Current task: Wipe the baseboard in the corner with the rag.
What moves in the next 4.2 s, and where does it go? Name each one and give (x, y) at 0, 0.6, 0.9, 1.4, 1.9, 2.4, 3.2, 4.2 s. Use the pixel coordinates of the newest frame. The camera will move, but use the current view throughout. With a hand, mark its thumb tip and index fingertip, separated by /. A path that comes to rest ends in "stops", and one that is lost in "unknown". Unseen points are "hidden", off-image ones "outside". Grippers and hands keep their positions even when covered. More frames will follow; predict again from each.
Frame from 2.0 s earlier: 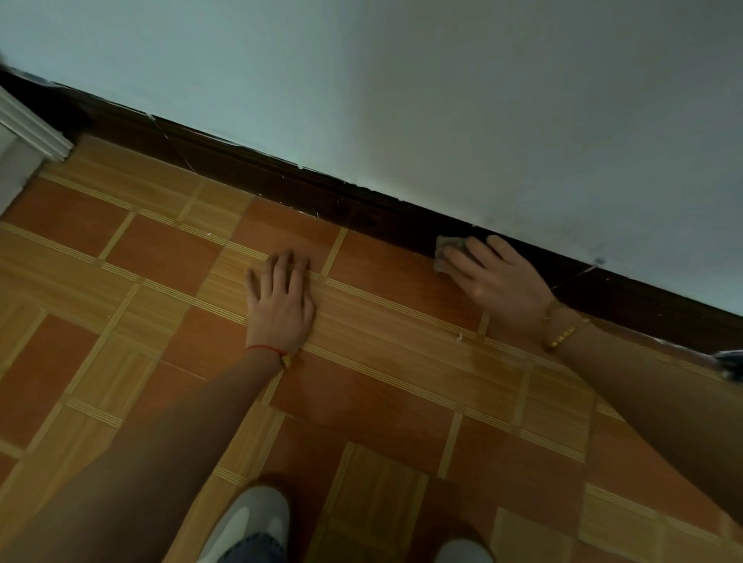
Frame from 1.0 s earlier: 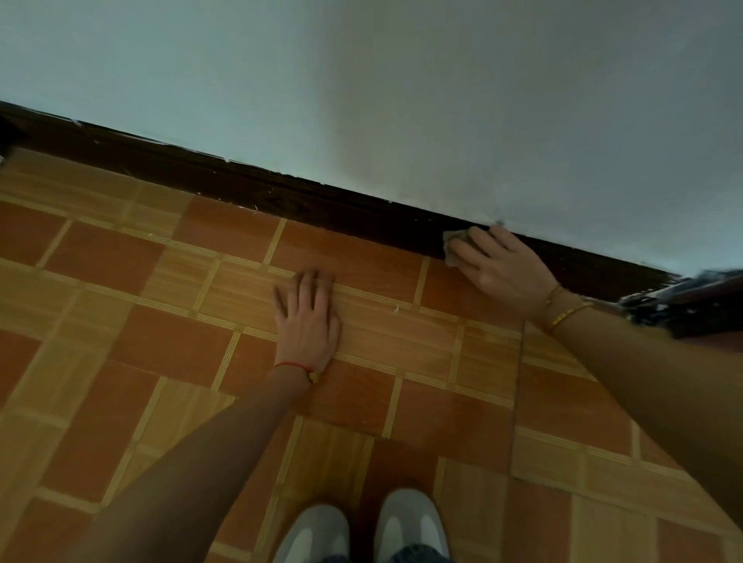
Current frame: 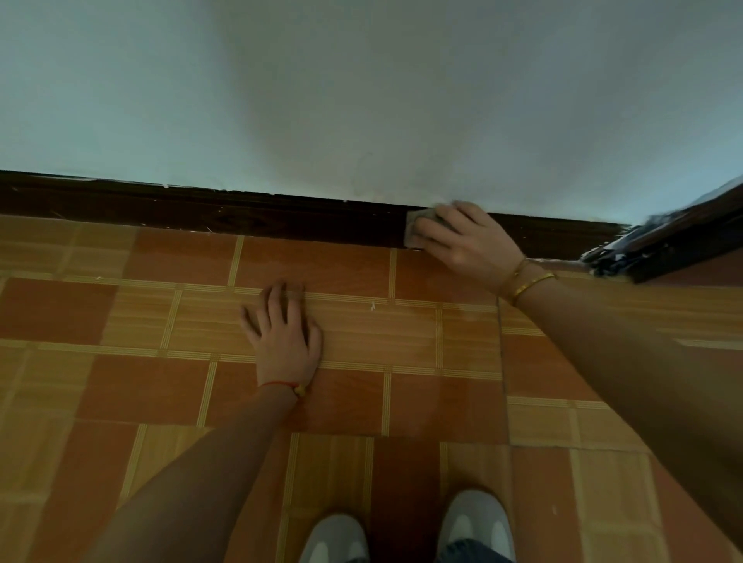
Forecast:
folded grey-brown rag: (419, 228) (493, 239) (468, 234) (547, 242) (476, 240) (579, 253) (588, 239) (513, 245)
left hand: (310, 321)/(296, 289) (327, 317)/(320, 284) (372, 308)/(365, 279) (403, 313)/(394, 283) (405, 311)/(396, 281) (407, 307)/(396, 281) (395, 333)/(381, 301) (395, 334)/(383, 302)
right hand: (442, 234)/(419, 225) (524, 247)/(493, 236) (493, 239)/(468, 232) (584, 249)/(552, 240) (501, 249)/(473, 241) (609, 262)/(586, 249) (619, 249)/(599, 232) (536, 252)/(510, 244)

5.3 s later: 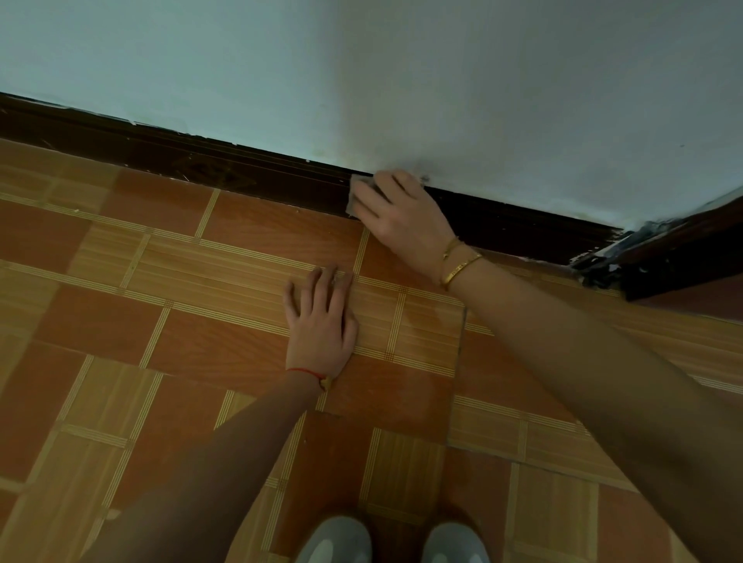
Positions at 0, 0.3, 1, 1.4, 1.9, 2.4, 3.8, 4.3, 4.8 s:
folded grey-brown rag: (361, 195) (443, 219) (385, 204) (460, 221) (529, 236) (357, 193) (233, 165) (276, 179) (163, 152)
left hand: (349, 311)/(345, 276) (349, 312)/(345, 277) (350, 312)/(345, 276) (349, 312)/(345, 277) (348, 312)/(341, 279) (293, 314)/(283, 281) (255, 308)/(242, 278) stops
right hand: (378, 199)/(371, 204) (470, 228)/(452, 220) (405, 207)/(393, 207) (483, 231)/(467, 222) (550, 246)/(536, 234) (375, 195)/(368, 194) (255, 184)/(253, 187) (295, 190)/(291, 188) (206, 187)/(199, 184)

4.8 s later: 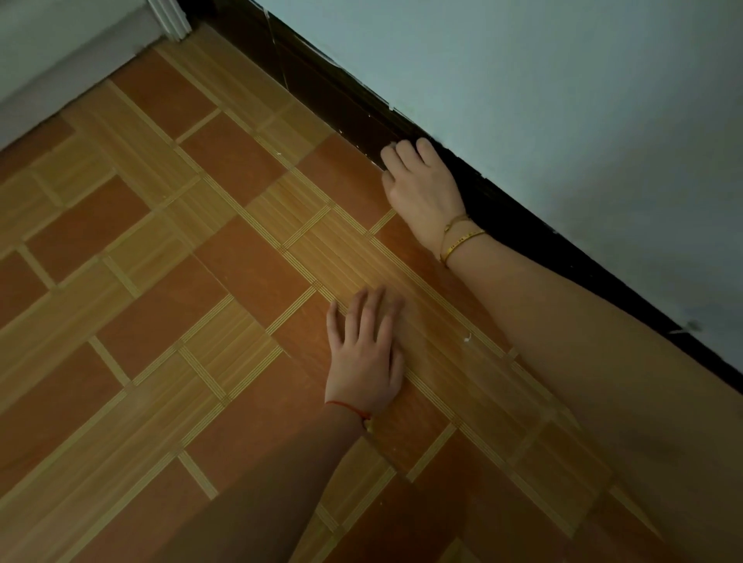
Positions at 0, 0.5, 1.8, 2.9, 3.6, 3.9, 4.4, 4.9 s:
folded grey-brown rag: (391, 149) (487, 240) (708, 414) (740, 425) outside (640, 345) (638, 315) (654, 430)
left hand: (397, 342)/(394, 299) (398, 343)/(395, 303) (477, 396)/(484, 353) (501, 412)/(514, 370) (501, 412)/(514, 370) (500, 412)/(515, 369) (502, 409)/(512, 368) (454, 408)/(476, 364)
right hand: (410, 198)/(402, 191) (510, 263)/(494, 244) (742, 442)/(717, 417) outside outside (662, 357)/(644, 343) (661, 344)/(655, 316) (664, 440)/(661, 404)

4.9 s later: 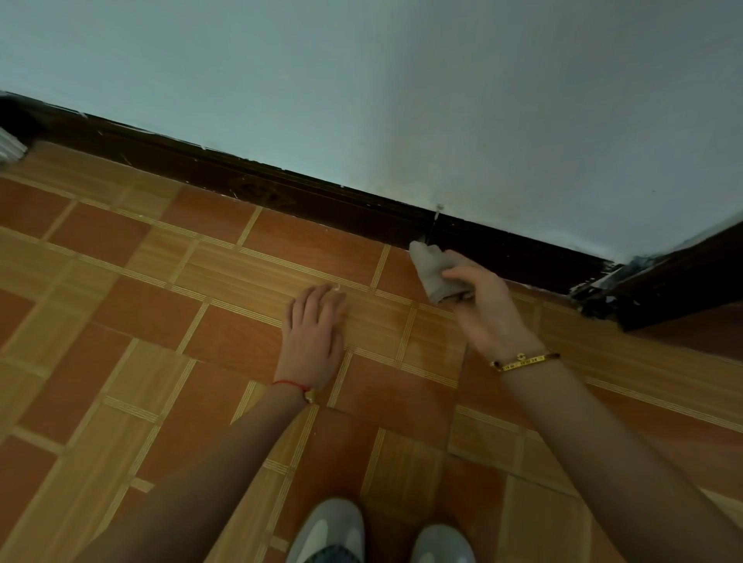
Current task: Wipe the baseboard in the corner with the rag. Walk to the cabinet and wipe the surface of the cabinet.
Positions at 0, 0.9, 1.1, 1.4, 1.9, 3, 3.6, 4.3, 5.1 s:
folded grey-brown rag: (437, 273) (440, 316) (480, 239) hidden hidden hidden hidden hidden hidden
left hand: (333, 331)/(339, 296) (337, 330)/(346, 313) (313, 267)/(322, 256) unknown
right hand: (439, 274)/(437, 257) (456, 303)/(437, 304) (508, 208)/(476, 217) unknown

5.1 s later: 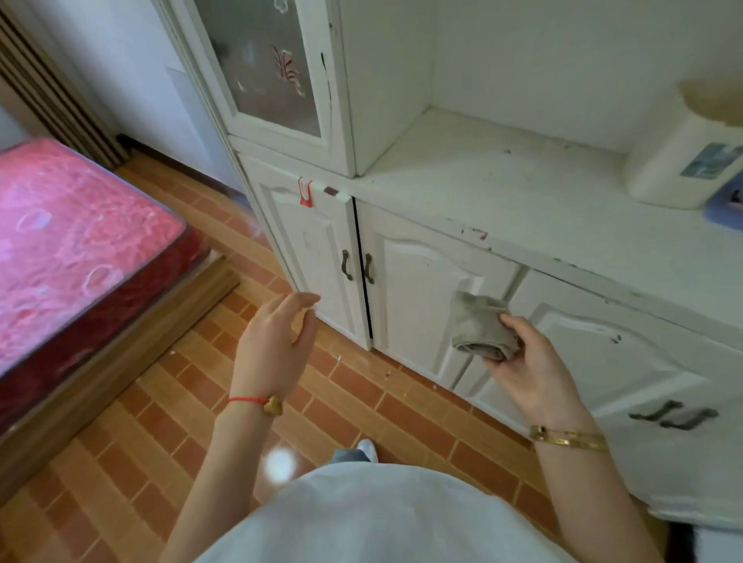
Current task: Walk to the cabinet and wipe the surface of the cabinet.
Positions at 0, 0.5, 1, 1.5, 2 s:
folded grey-brown rag: (483, 326) (480, 225) (495, 168) (474, 150) (450, 104)
left hand: (308, 315)/(315, 303) (364, 193)/(372, 186) (408, 162)/(415, 158) (415, 177)/(422, 168) (415, 170)/(423, 165)
right hand: (497, 315)/(489, 309) (493, 220)/(487, 213) (506, 162)/(497, 159) (482, 145)/(481, 143) (464, 92)/(468, 104)

